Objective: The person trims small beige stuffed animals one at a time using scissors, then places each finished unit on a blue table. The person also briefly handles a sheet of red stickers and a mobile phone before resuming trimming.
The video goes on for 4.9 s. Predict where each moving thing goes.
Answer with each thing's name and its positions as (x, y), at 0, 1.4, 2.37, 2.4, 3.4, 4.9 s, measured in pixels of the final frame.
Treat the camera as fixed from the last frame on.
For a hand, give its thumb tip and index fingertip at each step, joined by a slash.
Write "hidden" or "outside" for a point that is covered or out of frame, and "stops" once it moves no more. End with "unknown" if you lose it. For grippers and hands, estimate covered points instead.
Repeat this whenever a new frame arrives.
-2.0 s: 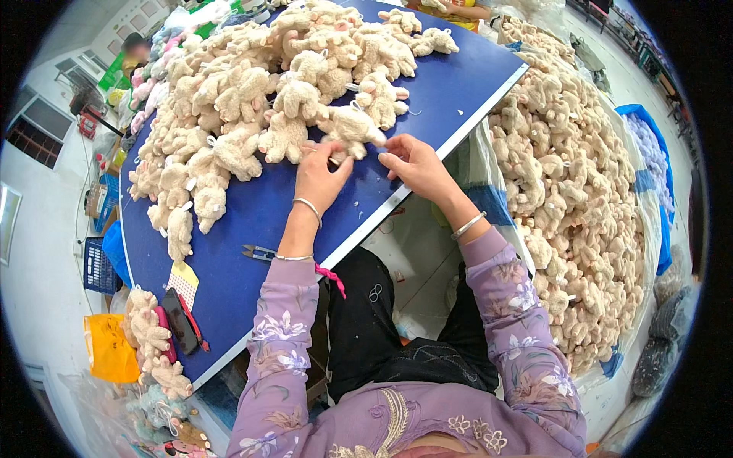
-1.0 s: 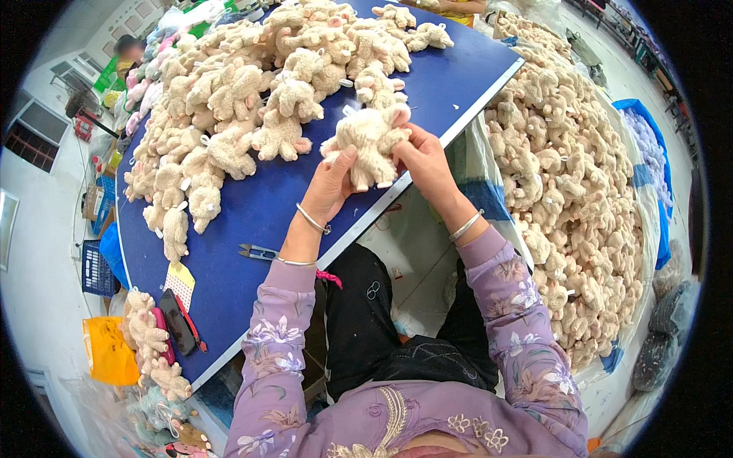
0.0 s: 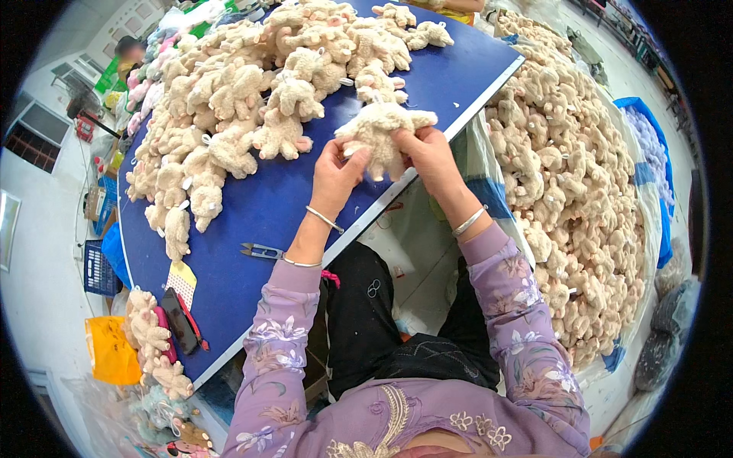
beige plush bunny: (380, 135) (335, 135) (342, 136) (342, 137) hidden hidden
beige plush bunny: (378, 85) (378, 85) (378, 85) (378, 85) (378, 85) (349, 119)
left hand: (365, 150)/(360, 149) (331, 137)/(341, 139) (329, 133)/(334, 126) (328, 133)/(333, 127) (346, 138)/(354, 138) (338, 137)/(345, 134)
right hand: (394, 132)/(389, 134) (376, 148)/(381, 150) (350, 186)/(356, 183) (348, 190)/(354, 187) (382, 134)/(387, 124) (378, 144)/(376, 128)

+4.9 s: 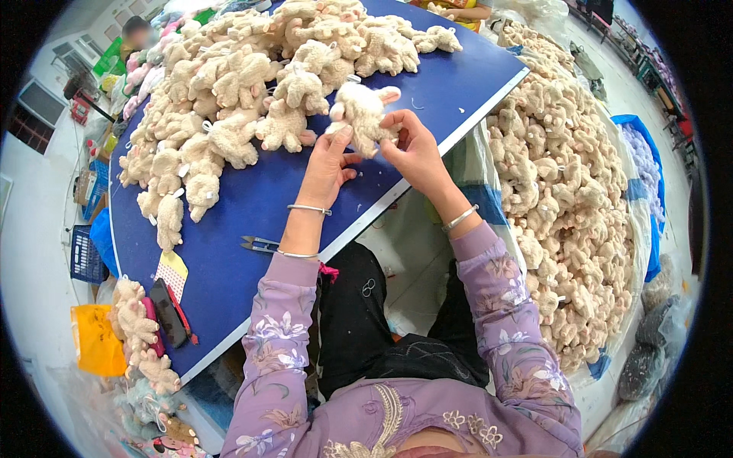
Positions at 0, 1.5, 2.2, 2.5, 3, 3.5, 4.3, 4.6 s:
beige plush bunny: (361, 116) (330, 128) (497, 62) (618, 154) hidden hidden hidden hidden
beige plush bunny: (283, 127) (283, 127) (283, 127) (297, 120) (366, 152) (391, 150) (369, 154) (366, 153)
left hand: (345, 133)/(351, 130) (339, 128)/(337, 118) (282, 123)/(284, 117) (302, 142)/(293, 134) (338, 153)/(338, 148) (337, 140)/(339, 141) (363, 149)/(359, 138) (361, 150)/(359, 136)
right hand: (384, 143)/(384, 127) (351, 173)/(363, 170) (510, 93)/(473, 74) (433, 112)/(422, 116) (396, 137)/(391, 128) (405, 129)/(398, 123) (386, 157)/(394, 152) (381, 156)/(386, 157)

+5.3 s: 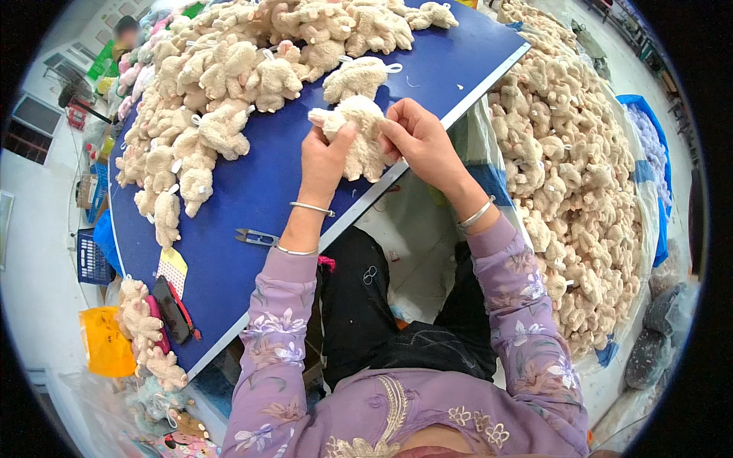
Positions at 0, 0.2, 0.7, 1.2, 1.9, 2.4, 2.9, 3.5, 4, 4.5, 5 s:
beige plush bunny: (357, 136) (351, 133) (354, 134) (355, 137) (182, 153) (292, 144) (332, 153) (333, 159) (333, 156) stops
thread snips with pink ribbon: (257, 237) (257, 237) (257, 237) (257, 237) (251, 239) (332, 215) (375, 154) (362, 147) (375, 139) (392, 118) (372, 155)
left hand: (351, 125)/(348, 117) (342, 122)/(339, 115) (354, 125)/(345, 120) (350, 121)/(346, 119) (155, 154)/(164, 137) (287, 130)/(287, 127) (325, 142)/(321, 139) (336, 151)/(330, 141) (330, 148)/(325, 140) (319, 143)/(319, 139) (324, 145)/(323, 140)
right hand: (382, 124)/(387, 130) (382, 128)/(386, 124) (381, 142)/(383, 140) (381, 150)/(380, 154) (266, 249)/(269, 223) (345, 211)/(347, 202) (365, 171)/(365, 158) (350, 165)/(354, 159) (353, 151)/(361, 150) (378, 123)/(374, 140) (357, 171)/(375, 167)

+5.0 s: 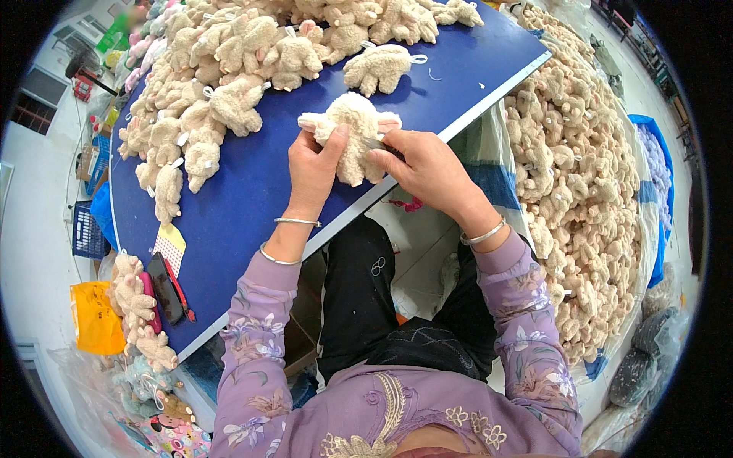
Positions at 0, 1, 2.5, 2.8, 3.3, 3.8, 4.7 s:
thread snips with pink ribbon: (395, 142) (409, 116) (394, 150) (392, 149) (388, 146) (394, 173) (434, 93)
left hand: (344, 127)/(341, 123) (343, 127)/(342, 123) (342, 128)/(349, 126) (345, 128)/(350, 127) (352, 132)/(349, 127) (331, 122)/(335, 119) (397, 88)/(376, 53)
right hand: (376, 157)/(393, 155) (392, 123)/(400, 129) (393, 157)/(391, 140) (383, 157)/(386, 145) (372, 156)/(381, 138) (388, 175)/(385, 185) (418, 98)/(415, 109)

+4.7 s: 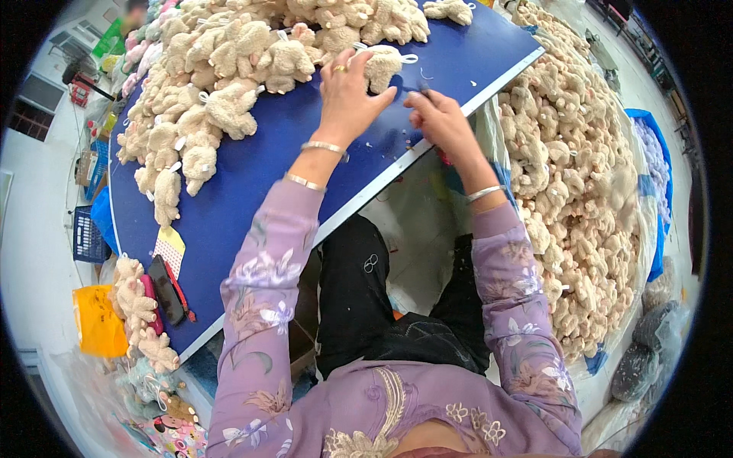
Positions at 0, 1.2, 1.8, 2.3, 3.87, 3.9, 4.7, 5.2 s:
beige plush bunny: (379, 66) (368, 118) (379, 126) (387, 115) (592, 52) (601, 64) hidden hidden
beige plush bunny: (286, 64) (286, 64) (286, 64) (286, 64) (287, 59) (290, 59) (345, 118) (369, 129)
thread snips with pink ribbon: (425, 92) (422, 99) (430, 99) (449, 92) (570, 103) (552, 103) (410, 120) (416, 118)
left hand: (389, 88)/(368, 53) (351, 119)/(358, 110) (359, 117)/(355, 114) (339, 101)/(350, 110) (313, 74)/(293, 64) (309, 68)/(284, 56) (317, 103)/(328, 94) (360, 124)/(363, 106)
right hand: (410, 97)/(408, 108) (399, 108)/(397, 114) (402, 110)/(399, 102) (429, 91)/(427, 104) (567, 82)/(540, 70) (562, 81)/(532, 65) (395, 122)/(390, 129) (391, 136)/(393, 108)

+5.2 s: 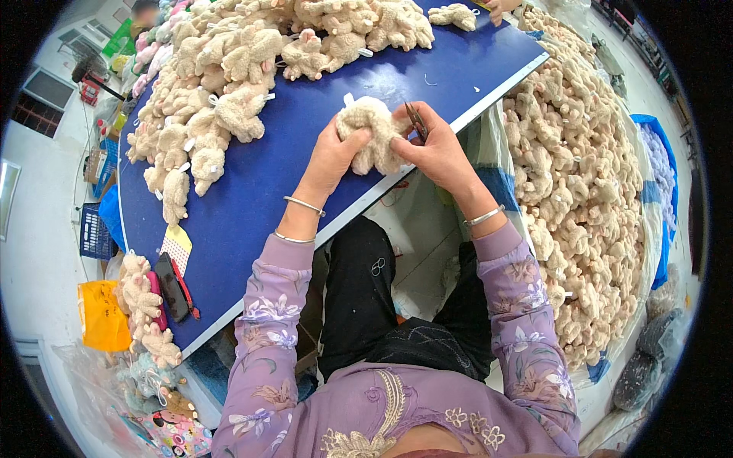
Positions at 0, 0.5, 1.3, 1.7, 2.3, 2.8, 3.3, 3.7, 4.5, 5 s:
beige plush bunny: (371, 134) (380, 112) (357, 115) (379, 126) (354, 112) (363, 119) (372, 121) hidden hidden hidden
beige plush bunny: (304, 55) (304, 55) (304, 55) (304, 55) (304, 55) (304, 55) (304, 55) (304, 55) (386, 118) (395, 126)
thread snips with pink ribbon: (417, 124) (431, 120) (417, 138) (428, 125) (411, 139) (437, 118) (437, 115) (466, 95) (396, 113) (430, 117)
left hand: (363, 130)/(367, 112) (358, 118)/(357, 106) (338, 114)/(356, 105) (382, 138)/(369, 115) (346, 115)/(354, 104) (343, 124)/(357, 113) (332, 106)/(356, 101) (293, 105)/(282, 97) (361, 136)/(357, 102) (369, 122)/(376, 122)
right hand: (393, 141)/(395, 114) (398, 136)/(403, 124) (393, 146)/(402, 126) (402, 130)/(407, 126) (384, 139)/(395, 132) (410, 116)/(408, 117) (409, 117)/(410, 123) (443, 95)/(436, 107) (375, 121)/(386, 114) (407, 124)/(405, 112)

